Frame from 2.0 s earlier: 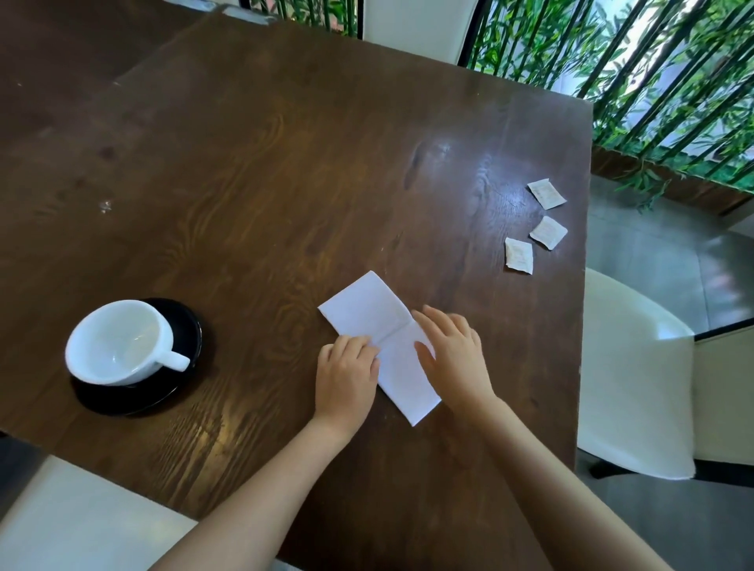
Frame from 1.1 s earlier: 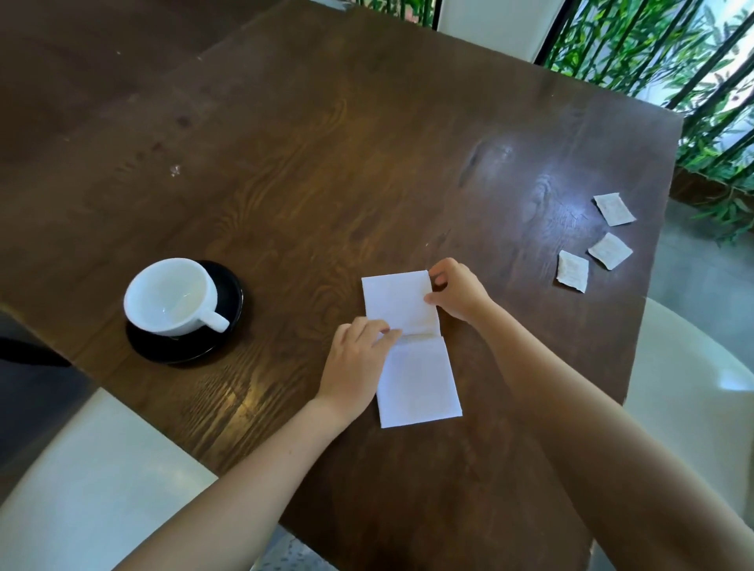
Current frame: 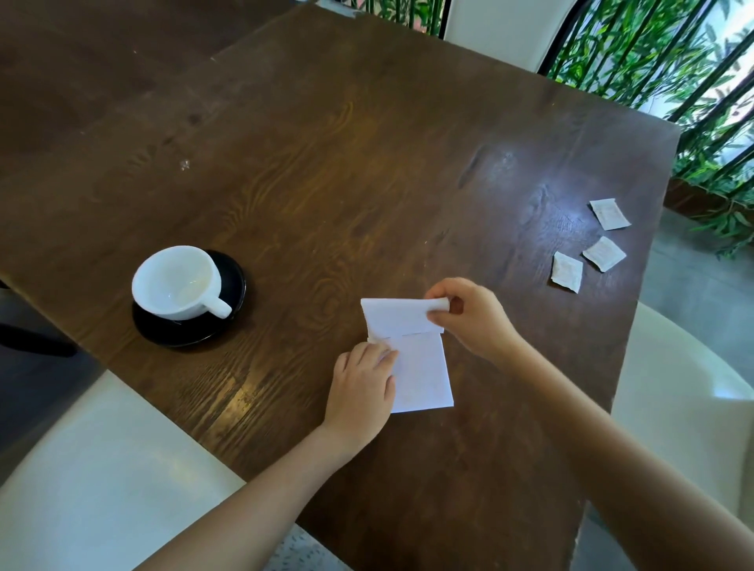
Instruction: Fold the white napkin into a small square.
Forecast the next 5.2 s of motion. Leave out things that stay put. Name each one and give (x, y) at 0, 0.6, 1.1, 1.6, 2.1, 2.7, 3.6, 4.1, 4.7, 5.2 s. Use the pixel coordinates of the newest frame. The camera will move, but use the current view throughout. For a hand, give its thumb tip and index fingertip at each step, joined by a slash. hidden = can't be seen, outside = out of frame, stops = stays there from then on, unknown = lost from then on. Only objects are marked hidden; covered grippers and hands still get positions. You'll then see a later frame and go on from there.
white paper napkin: (411, 352) (409, 371) (407, 382) (413, 382) (407, 380) (409, 381) (418, 404) (332, 369) (277, 365) (291, 369)
left hand: (397, 370)/(398, 344) (378, 376)/(382, 375) (395, 411)/(372, 375) (412, 403)/(396, 356) (412, 395)/(395, 350) (410, 398)/(397, 351) (423, 366)/(424, 360) (306, 364)/(312, 342) (254, 386)/(246, 375) (264, 382)/(243, 373)
right hand: (434, 313)/(428, 307) (450, 393)/(438, 376) (450, 386)/(444, 372) (454, 397)/(454, 361) (421, 385)/(429, 343) (422, 383)/(427, 342) (431, 375)/(446, 329) (361, 344)/(362, 352) (311, 342)/(314, 336) (326, 344)/(328, 336)

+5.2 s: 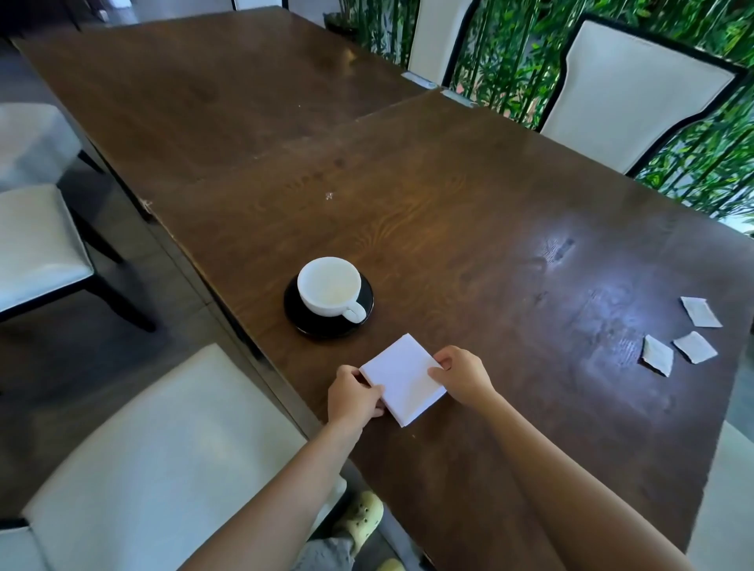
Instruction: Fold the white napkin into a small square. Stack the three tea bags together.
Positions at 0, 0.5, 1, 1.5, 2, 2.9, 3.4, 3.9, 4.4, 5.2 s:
white paper napkin: (405, 379) (407, 382) (409, 388) (422, 401) (422, 401) hidden hidden hidden hidden hidden
paper tea bag packet: (657, 354) (657, 354) (657, 354) (657, 354) (657, 354) (660, 356) (693, 346) (699, 347) (704, 331) (700, 319)
paper tea bag packet: (695, 347) (695, 347) (695, 347) (695, 347) (695, 347) (695, 347) (695, 347) (703, 349) (700, 332) (701, 322)
left hand: (380, 385)/(362, 373) (383, 390)/(364, 377) (384, 398)/(365, 386) (395, 360)/(395, 368) (582, 337)/(575, 330) (660, 343)/(668, 339) (696, 334)/(697, 330) (698, 332)/(719, 331) (714, 325)/(744, 322) (699, 321)/(737, 314)
right hand: (435, 365)/(435, 360) (437, 367)/(438, 362) (438, 372)/(438, 366) (487, 377)/(495, 366) (649, 399)/(661, 406) (655, 354)/(672, 355) (715, 350)/(725, 347) (709, 349)/(717, 344) (717, 330)/(717, 334) (724, 326)/(730, 321)

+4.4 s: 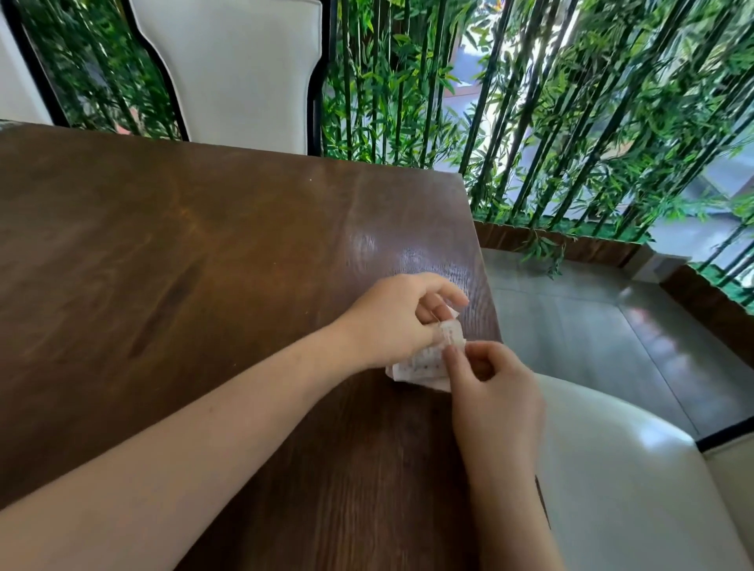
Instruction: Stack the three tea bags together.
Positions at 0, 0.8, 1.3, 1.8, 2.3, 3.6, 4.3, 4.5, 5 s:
paper tea bag packet: (434, 350) (427, 318) (420, 323) (393, 329) (136, 368) hidden hidden hidden hidden
paper tea bag packet: (422, 369) (425, 331) (421, 339) (392, 342) (124, 370) hidden hidden hidden hidden
paper tea bag packet: (423, 309) (429, 312) (421, 318) (396, 316) (146, 367) hidden hidden hidden hidden
left hand: (439, 331)/(471, 304) (426, 324)/(462, 284) (419, 339)/(446, 273) (407, 344)/(410, 272) (186, 419)/(223, 384) unknown
right hand: (447, 340)/(447, 354) (455, 318)/(459, 301) (441, 313)/(436, 308) (409, 306)/(399, 309) (183, 332)/(140, 299) unknown

